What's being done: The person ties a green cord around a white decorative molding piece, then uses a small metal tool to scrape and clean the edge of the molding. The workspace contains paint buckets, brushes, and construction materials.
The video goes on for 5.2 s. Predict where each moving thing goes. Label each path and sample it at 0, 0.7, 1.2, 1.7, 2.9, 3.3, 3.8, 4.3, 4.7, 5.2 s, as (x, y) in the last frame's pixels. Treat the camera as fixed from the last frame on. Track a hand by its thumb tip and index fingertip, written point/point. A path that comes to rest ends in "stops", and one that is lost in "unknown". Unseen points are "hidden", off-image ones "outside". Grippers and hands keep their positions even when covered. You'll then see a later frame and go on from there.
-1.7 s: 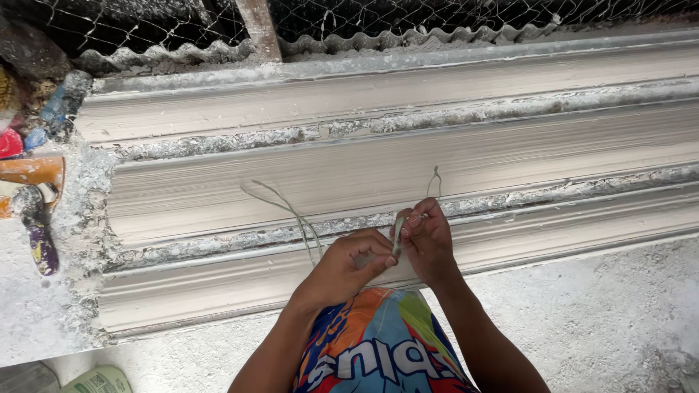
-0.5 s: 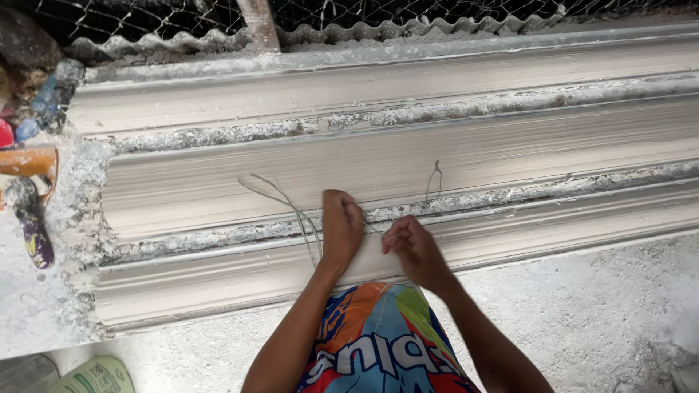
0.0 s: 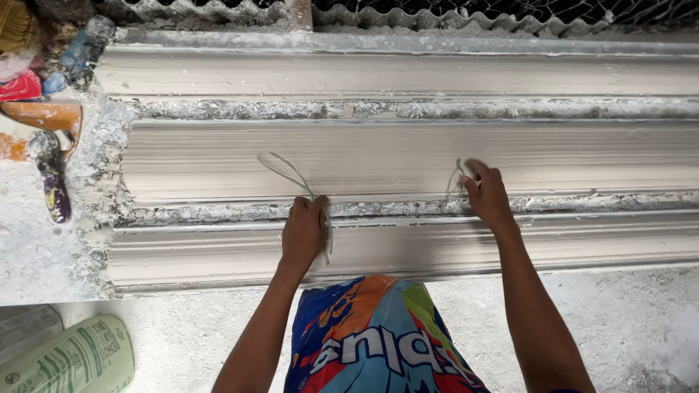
green cord: (463, 178) (461, 192) stops
green cord: (309, 193) (380, 235) (394, 213) (420, 202) (491, 186) (473, 176) (467, 194) (482, 226) (482, 228) (496, 223)
left hand: (318, 218)/(324, 196) (370, 249)/(380, 242) (387, 235)/(389, 235) (402, 215)/(403, 221) (437, 197)/(438, 195) (447, 212)/(445, 208) (469, 240)/(477, 233) (460, 247)/(476, 235) (456, 243)/(469, 234) (460, 206)/(465, 210)
right hand: (463, 177)/(469, 164) (384, 206)/(362, 212) (402, 183)/(391, 189) (418, 191)/(392, 189) (447, 206)/(427, 190) (447, 189)/(430, 188) (453, 223)/(441, 219) (459, 231)/(449, 232) (459, 230)/(450, 230) (471, 213)/(469, 207)

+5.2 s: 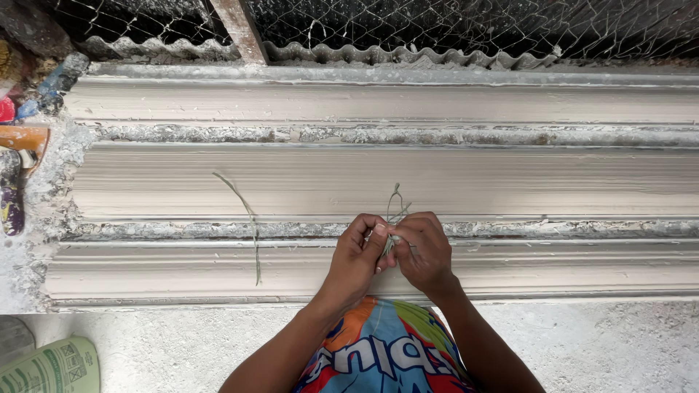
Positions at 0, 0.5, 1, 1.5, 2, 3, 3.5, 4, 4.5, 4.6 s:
green cord: (391, 240) (403, 239) (395, 230) (392, 220) (393, 223) (401, 228) (400, 237) (407, 236) (407, 227) (412, 234)
left hand: (384, 226)/(392, 231) (393, 237)/(400, 233) (389, 238)/(394, 231) (382, 222)/(390, 221) (390, 223)/(388, 222) (383, 226)/(393, 230) (388, 251)/(387, 263) (393, 263)/(412, 265) (379, 231)/(394, 236) (385, 246)/(401, 255)
right hand: (396, 234)/(392, 227) (403, 241)/(416, 235) (400, 228)/(398, 221) (391, 233)/(392, 215) (398, 221)/(393, 216) (407, 230)/(396, 221) (421, 233)/(413, 237) (428, 213)/(427, 219) (435, 216)/(438, 220) (432, 217)/(435, 221)

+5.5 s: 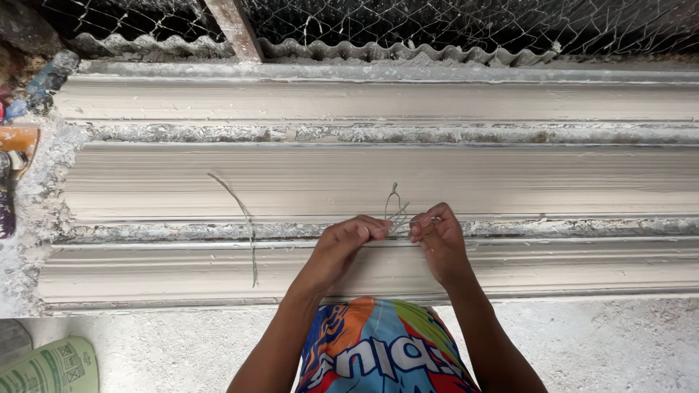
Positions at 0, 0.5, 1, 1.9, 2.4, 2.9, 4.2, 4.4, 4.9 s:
green cord: (404, 227) (400, 228) (381, 227) (394, 216) stops
green cord: (248, 221) (248, 221) (248, 221) (247, 218) (374, 229) (378, 219) (397, 227) (405, 211) (399, 207)
left hand: (368, 228)/(381, 236) (390, 237)/(387, 237) (363, 211)/(355, 205) (269, 226)/(262, 219) (364, 255)/(371, 245) (373, 227)/(384, 235) (354, 231)/(357, 225) (373, 224)/(378, 222) (388, 240)/(386, 235)
right hand: (423, 217)/(425, 218) (414, 221)/(417, 221) (396, 226)/(397, 227) (418, 189)/(424, 173) (392, 198)/(379, 204) (397, 205)/(387, 212) (429, 200)/(412, 187) (381, 235)/(367, 218) (393, 215)/(378, 213)

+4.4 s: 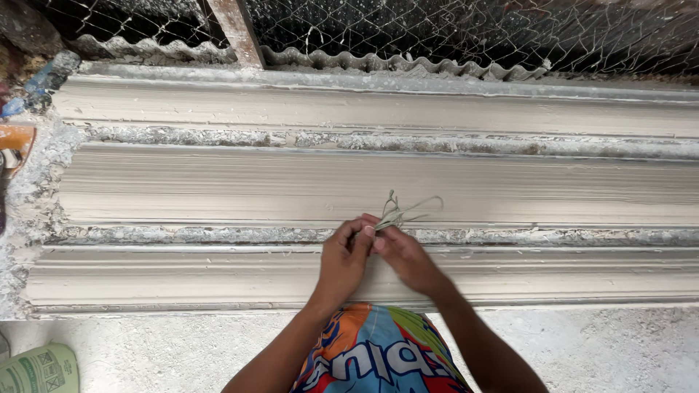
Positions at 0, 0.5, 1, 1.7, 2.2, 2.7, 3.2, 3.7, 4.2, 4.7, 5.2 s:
green cord: (406, 214) (399, 210) (392, 223) (380, 244) (398, 243) (390, 229) (388, 226) (389, 224) (385, 230) (390, 224) (393, 222)
left hand: (371, 229)/(376, 228) (386, 246)/(384, 240) (389, 280)/(393, 274) (377, 239)/(380, 244) (391, 236)/(389, 238) (384, 234)/(386, 228) (383, 234)/(389, 232) (386, 229)/(386, 228) (385, 233)/(383, 226) (392, 233)/(390, 213) (380, 227)/(386, 233)
right hand: (379, 241)/(364, 223) (390, 221)/(375, 219) (393, 269)/(390, 272) (390, 242)/(390, 240) (402, 242)/(414, 236) (395, 233)/(393, 226) (394, 229)/(391, 220) (392, 230)/(392, 224) (396, 228)/(395, 220) (415, 219)/(415, 211) (403, 226)/(389, 228)

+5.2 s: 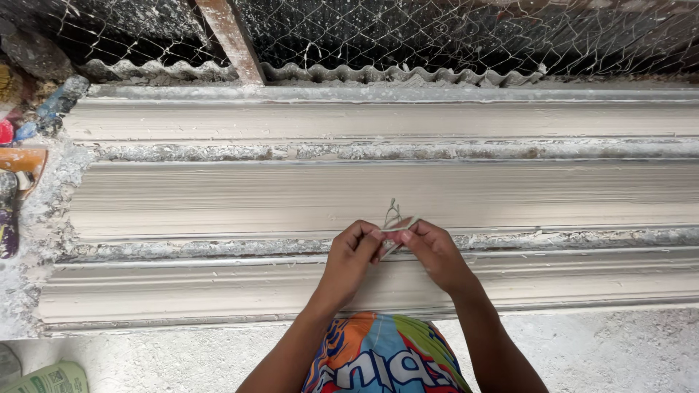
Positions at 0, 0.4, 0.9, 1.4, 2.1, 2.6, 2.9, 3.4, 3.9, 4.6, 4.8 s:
green cord: (394, 230) (401, 253) (397, 230) (368, 246) (397, 247) (417, 253) (406, 249) (397, 259) (399, 252) hidden hidden
green cord loops: (392, 212) (392, 212) (392, 212) (392, 212) (392, 212) (392, 212) (392, 212) (392, 212) (401, 238) stops
left hand: (382, 235)/(389, 241) (376, 248)/(366, 266) (371, 236)/(381, 237) (359, 219)/(369, 215) (379, 235)/(370, 237) (390, 260)/(407, 276) (392, 245)/(385, 249) (386, 240)/(375, 235) (386, 239)/(383, 232) (378, 238)/(381, 233) (384, 227)/(387, 219)
right hand: (405, 234)/(391, 236) (433, 243)/(437, 260) (425, 219)/(421, 218) (382, 279)/(390, 277) (412, 250)/(418, 249) (442, 243)/(444, 240) (422, 245)/(426, 242) (415, 260)/(417, 257) (415, 251)/(417, 249) (384, 250)/(396, 211) (379, 247)/(389, 204)

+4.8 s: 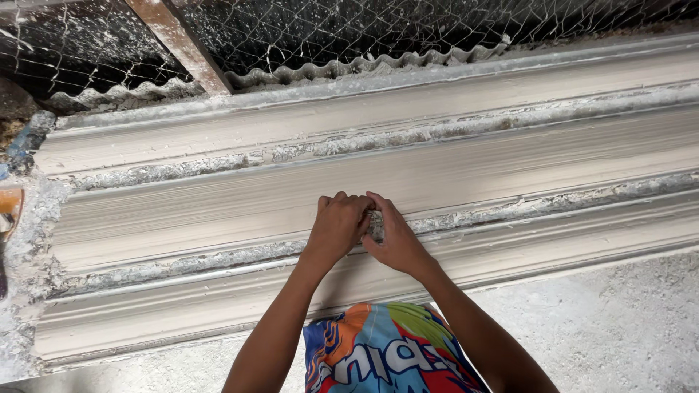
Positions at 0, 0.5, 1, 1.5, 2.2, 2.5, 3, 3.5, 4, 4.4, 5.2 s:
green cord loops: (372, 221) (372, 206) (404, 166) outside hidden hidden hidden hidden hidden hidden hidden
metal scraper with purple handle: outside outside outside outside outside outside outside outside (6, 318) outside (81, 373)
left hand: (367, 218)/(369, 209) (366, 205)/(369, 187) (367, 168)/(365, 148) (359, 168)/(354, 148) (331, 212)/(323, 197) (259, 246)/(233, 233) (133, 263)/(104, 255) (35, 281)/(4, 279) (42, 319)/(40, 313) (23, 336)/(50, 325) (125, 377)/(119, 363)
right hand: (366, 238)/(370, 194) (378, 212)/(377, 208) (418, 175)/(411, 182) outside (501, 18)/(491, 23) (368, 216)/(365, 212) (239, 268)/(227, 259) (151, 260)/(141, 252) (155, 294)/(141, 285) (148, 302)/(134, 292) (104, 313)/(117, 317)

